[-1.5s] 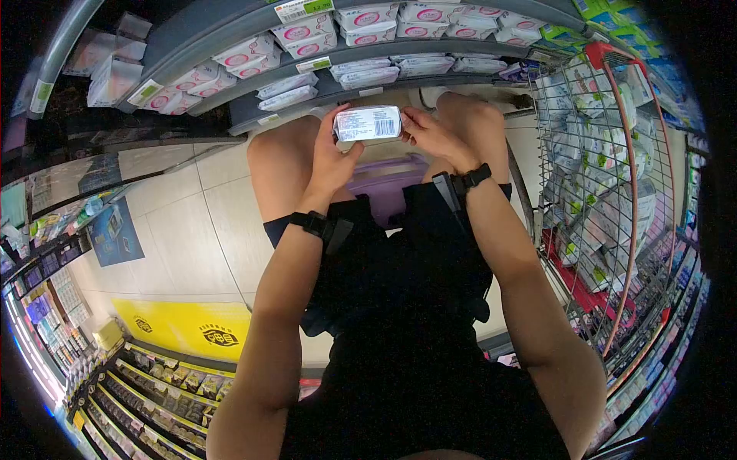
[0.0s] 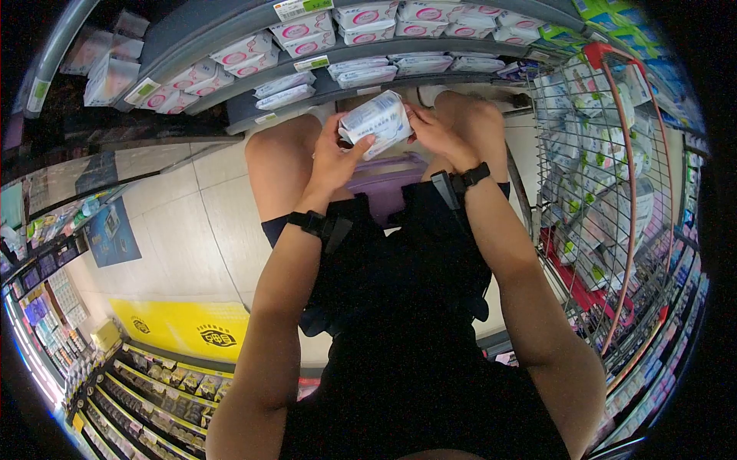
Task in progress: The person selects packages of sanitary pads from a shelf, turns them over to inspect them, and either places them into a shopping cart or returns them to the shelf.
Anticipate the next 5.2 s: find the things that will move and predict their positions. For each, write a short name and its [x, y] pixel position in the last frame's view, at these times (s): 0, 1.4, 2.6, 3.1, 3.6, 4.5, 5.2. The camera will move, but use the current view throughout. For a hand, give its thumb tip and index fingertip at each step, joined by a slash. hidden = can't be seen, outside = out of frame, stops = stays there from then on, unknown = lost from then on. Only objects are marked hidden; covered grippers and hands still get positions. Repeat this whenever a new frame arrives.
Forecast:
white and pale blue sanitary pad pack: [375, 123] [688, 254] hidden hidden hidden hidden hidden
white and pale blue sanitary pad pack: [86, 51] [86, 51] [86, 51] [86, 51] [82, 61] [409, 108] [371, 116]
left hand: [372, 139]/[355, 116] [368, 130]/[366, 117] [87, 91]/[82, 96] [81, 86]/[75, 70] [71, 59]/[70, 57] [397, 94]/[408, 87] [364, 134]/[342, 110]
right hand: [403, 108]/[393, 108] [673, 171]/[673, 123] [344, 157]/[336, 148] [372, 186]/[352, 162] [343, 176]/[344, 160] [430, 89]/[410, 73] [402, 87]/[374, 89]

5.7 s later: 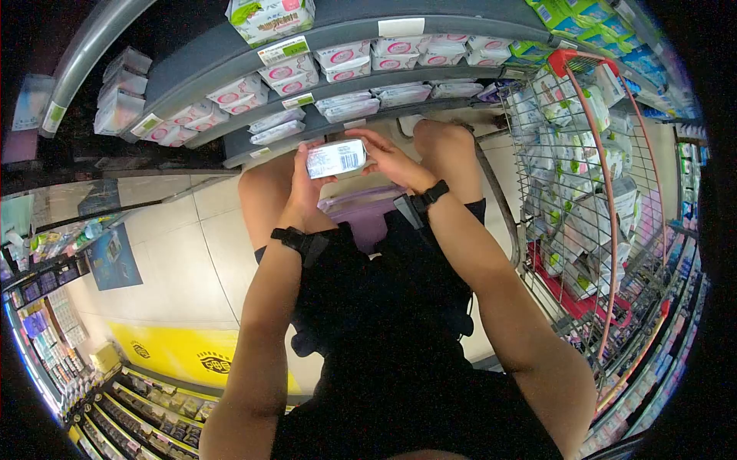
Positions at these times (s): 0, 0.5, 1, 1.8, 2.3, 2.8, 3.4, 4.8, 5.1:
white and pale blue sanitary pad pack: [336, 158] [344, 150] [340, 148] [350, 136] [355, 134] [352, 133] [346, 136] stops
left hand: [297, 144]/[323, 144] [316, 142]/[320, 139] [303, 141]/[312, 135] [323, 139]/[328, 136] [332, 145]/[335, 142] [331, 144]/[333, 141] [326, 144]/[326, 139] [319, 137]/[326, 137] [322, 137]/[325, 136]
right hand: [362, 140]/[349, 135] [368, 130]/[361, 130] [362, 139]/[349, 139] [369, 125]/[362, 128] [381, 117]/[368, 121] [385, 115]/[371, 120] [374, 123]/[367, 128] [352, 149]/[360, 114] [353, 144]/[361, 109]

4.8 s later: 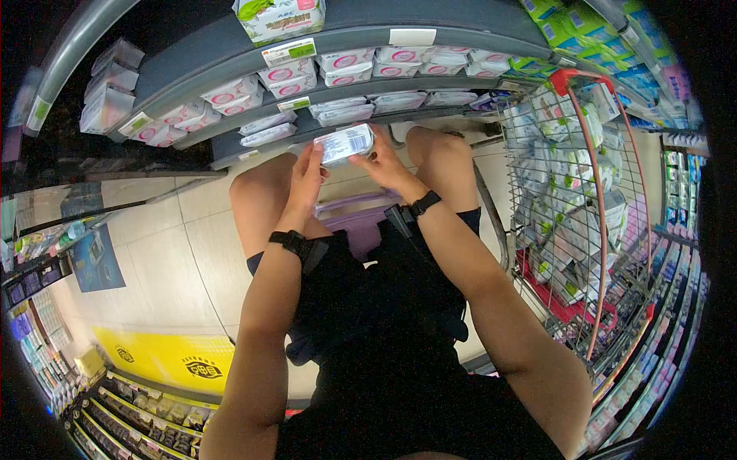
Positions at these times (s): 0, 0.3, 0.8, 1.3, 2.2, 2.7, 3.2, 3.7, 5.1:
white and pale blue sanitary pad pack: [344, 144] [344, 140] [347, 143] [342, 148] [345, 159] [343, 157] [342, 157] [342, 159] [348, 168]
left hand: [319, 145]/[325, 144] [323, 145]/[323, 142] [325, 141]/[323, 136] [344, 156]/[321, 133] [344, 160]/[336, 147] [340, 161]/[334, 150] [338, 161]/[331, 150] [338, 164]/[331, 153] [344, 165]/[338, 148]
right hand: [351, 157]/[361, 121] [353, 152]/[363, 117] [354, 153]/[365, 126] [358, 145]/[355, 130] [356, 169]/[355, 164] [354, 166]/[351, 130] [366, 166]/[350, 131] [363, 165]/[348, 134] [352, 166]/[348, 145]

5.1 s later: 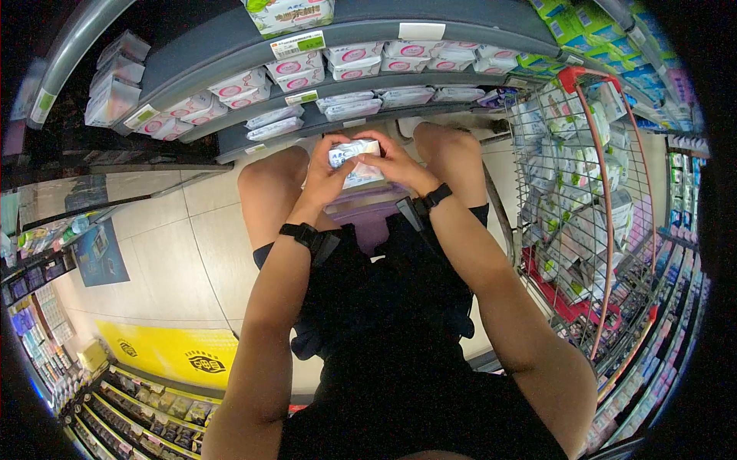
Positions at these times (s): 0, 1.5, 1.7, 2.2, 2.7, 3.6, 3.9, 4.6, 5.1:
white and pale blue sanitary pad pack: [356, 162] [358, 152] [356, 150] [360, 156] [356, 165] [655, 269] hidden hidden hidden
left hand: [352, 159]/[347, 141] [343, 152]/[326, 118] [359, 167]/[328, 118] [364, 173]/[357, 149] [322, 147]/[344, 152] [363, 164]/[375, 163] [350, 183]/[358, 170] [165, 171]/[155, 156] [140, 83]/[117, 53]
right hand: [360, 160]/[356, 139] [378, 132]/[361, 130] [379, 132]/[362, 129] [379, 138]/[364, 135] [366, 186]/[358, 151] [612, 165]/[619, 161] [436, 117]/[408, 118] [414, 103]/[387, 103] [412, 97]/[392, 100]

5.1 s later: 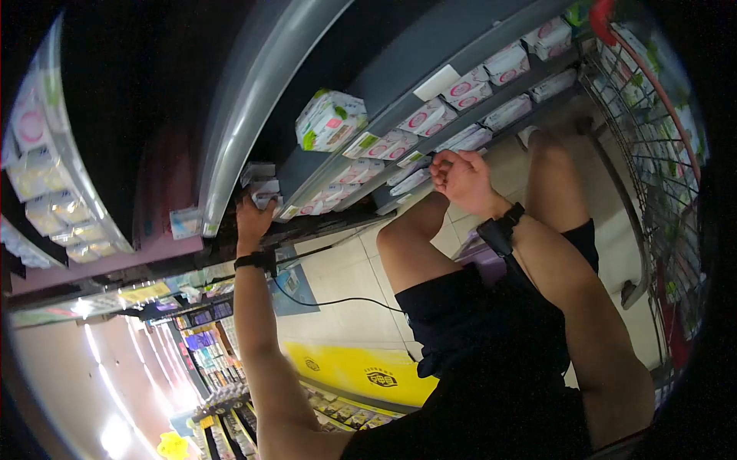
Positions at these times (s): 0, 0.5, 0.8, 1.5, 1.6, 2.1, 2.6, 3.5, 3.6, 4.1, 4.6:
white and pale blue sanitary pad pack: [259, 171] [266, 170] [271, 160] [278, 198] [300, 229] [437, 287] [427, 224] [438, 198] [436, 197] [443, 198] [445, 198]
left hand: [274, 202]/[249, 187] [281, 171]/[254, 158] [273, 167]/[255, 148] [271, 214]/[271, 189] [296, 244]/[281, 217] [428, 268]/[414, 233] [433, 237]/[422, 208] [406, 207]/[421, 193] [404, 207]/[420, 192] [416, 208]/[432, 196] [426, 210]/[441, 206]
right hand: [462, 150]/[443, 163] [427, 159]/[410, 172] [418, 169]/[404, 182] [433, 179]/[425, 189] [444, 188]/[435, 198] [433, 280]/[423, 243] [442, 204]/[443, 194] [457, 183]/[457, 181] [457, 182]/[455, 182] [459, 187]/[458, 180] [458, 187]/[464, 171]

